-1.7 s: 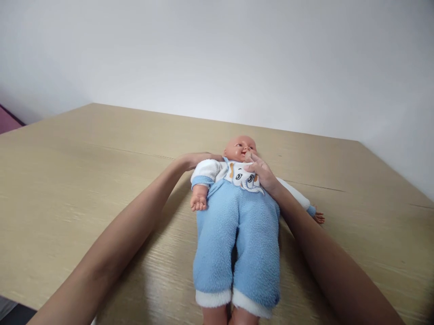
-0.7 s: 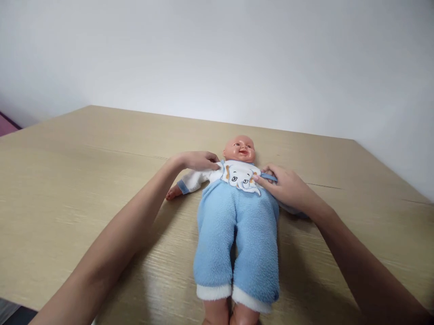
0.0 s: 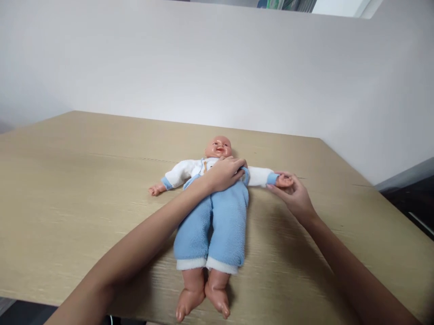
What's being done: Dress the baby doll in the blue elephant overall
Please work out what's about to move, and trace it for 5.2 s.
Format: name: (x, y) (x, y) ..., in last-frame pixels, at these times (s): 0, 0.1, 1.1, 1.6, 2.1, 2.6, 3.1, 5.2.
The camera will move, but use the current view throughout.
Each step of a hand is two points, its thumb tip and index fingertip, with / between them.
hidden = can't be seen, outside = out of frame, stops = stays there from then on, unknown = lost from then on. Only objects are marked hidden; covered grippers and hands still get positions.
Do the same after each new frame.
left hand: (244, 171)/(245, 171) (244, 173)/(248, 172) (239, 166)/(235, 167) (230, 158)/(231, 155) (230, 164)/(233, 161) (231, 160)/(230, 158) (190, 177)/(189, 183) (232, 162)/(231, 154)
right hand: (266, 184)/(274, 175) (261, 175)/(269, 167) unknown

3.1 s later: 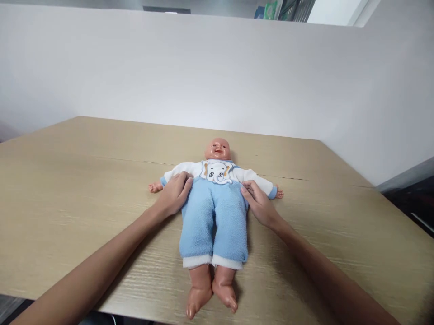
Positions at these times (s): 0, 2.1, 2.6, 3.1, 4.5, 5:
baby doll: (216, 188) (214, 188) (200, 178) (191, 177) (178, 170) (183, 171)
blue elephant overall: (215, 209) (211, 212) (197, 204) (188, 201) (168, 189) (170, 189)
left hand: (192, 179)/(191, 185) (233, 164)/(232, 156) unknown
right hand: (240, 187)/(239, 189) (236, 190)/(230, 187) (215, 167)/(209, 168) (208, 178)/(207, 181) (197, 192)/(200, 189) (205, 188)/(205, 185)

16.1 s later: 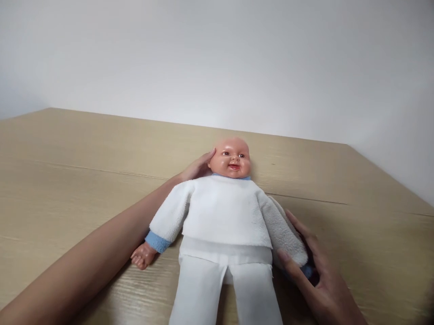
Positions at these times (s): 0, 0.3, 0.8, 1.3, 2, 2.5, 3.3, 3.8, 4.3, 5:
baby doll: (226, 233) (227, 233) (227, 234) (225, 232) (224, 260) stops
left hand: (216, 149)/(235, 159) (218, 151)/(229, 150) (219, 152)/(232, 157) (218, 152)/(231, 159) outside/(106, 283) outside unknown

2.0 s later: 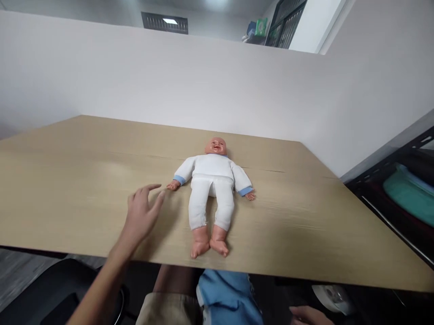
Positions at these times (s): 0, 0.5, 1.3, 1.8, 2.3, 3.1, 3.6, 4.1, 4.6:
blue elephant overall: (227, 298) (234, 308) (227, 232) (222, 176) (219, 166) (215, 168) (220, 171) (220, 172) (221, 175)
left hand: (166, 195)/(163, 189) (225, 318)/(221, 289) (214, 197)/(212, 193) (213, 163)/(216, 162) (210, 142)/(204, 145) (211, 157)/(208, 145) (211, 153)/(222, 127) (211, 147)/(208, 146) (202, 171)/(198, 167)

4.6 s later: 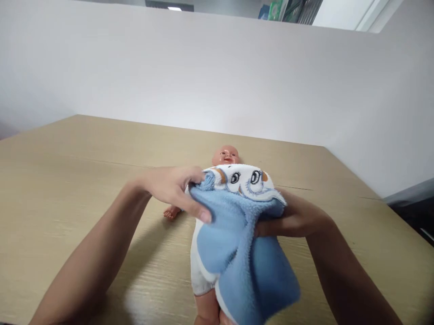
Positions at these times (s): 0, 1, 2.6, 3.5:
blue elephant overall: (242, 233) (243, 234) (226, 242) (219, 299)
right hand: (250, 240)/(243, 222) (270, 265)/(228, 218) (228, 229)/(234, 228) unknown

